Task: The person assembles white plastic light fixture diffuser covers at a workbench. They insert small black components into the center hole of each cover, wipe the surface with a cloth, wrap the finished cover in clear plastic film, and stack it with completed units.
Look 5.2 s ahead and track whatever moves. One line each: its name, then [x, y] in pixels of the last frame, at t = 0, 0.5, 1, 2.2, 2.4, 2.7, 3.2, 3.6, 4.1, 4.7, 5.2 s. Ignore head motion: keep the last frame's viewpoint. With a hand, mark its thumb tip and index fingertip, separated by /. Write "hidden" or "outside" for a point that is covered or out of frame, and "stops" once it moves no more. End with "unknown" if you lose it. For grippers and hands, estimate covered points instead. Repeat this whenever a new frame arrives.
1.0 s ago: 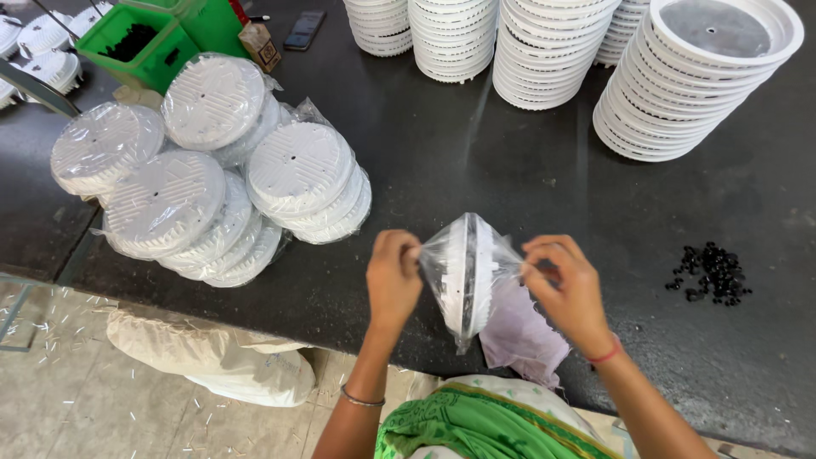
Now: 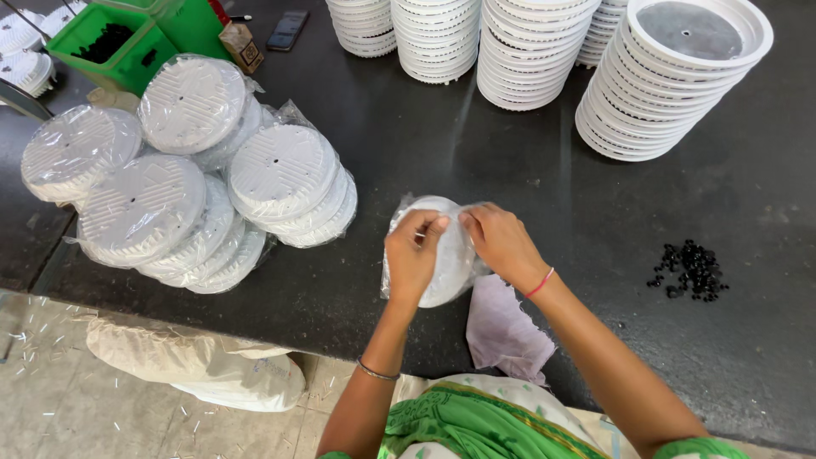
white ribbed round cover: [433, 251] [432, 250] [432, 258] [559, 232] [605, 233] [608, 225] [557, 230] [535, 223] stops
white round cover with grey inside: hidden hidden [425, 219] [524, 222] [530, 227] stops
clear plastic bag: [436, 249] [438, 245] [385, 246] [390, 228] [391, 234] [399, 255] [419, 270] [432, 260] [456, 271] [492, 279] [492, 279]
left hand: [447, 220]/[441, 220] [419, 221]/[411, 212] [354, 222]/[376, 226] [385, 256]/[370, 234] [402, 270]/[386, 257] [376, 269]/[371, 255] [418, 251]/[400, 264] [422, 242]/[424, 232] [464, 235]/[448, 233] [498, 237]/[483, 223] [499, 235]/[485, 224]
right hand: [466, 221]/[464, 217] [458, 258]/[482, 213] [460, 255]/[474, 227] [607, 245]/[611, 246] [659, 242]/[660, 241] [668, 238]/[671, 233] [598, 238]/[601, 229] [648, 262]/[655, 252] [664, 260]/[668, 257] [538, 220]/[539, 215] [552, 213]/[554, 200]

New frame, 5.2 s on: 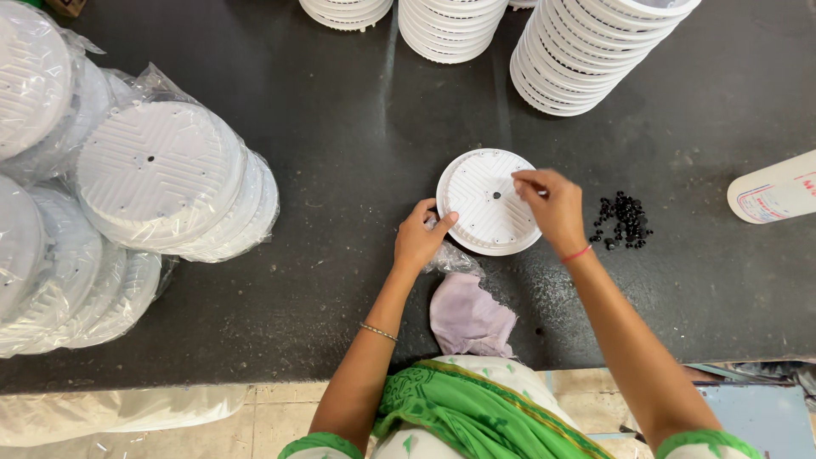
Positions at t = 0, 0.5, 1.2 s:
right hand: [512, 189]/[512, 175] [499, 199]/[491, 141] [496, 198]/[487, 143]

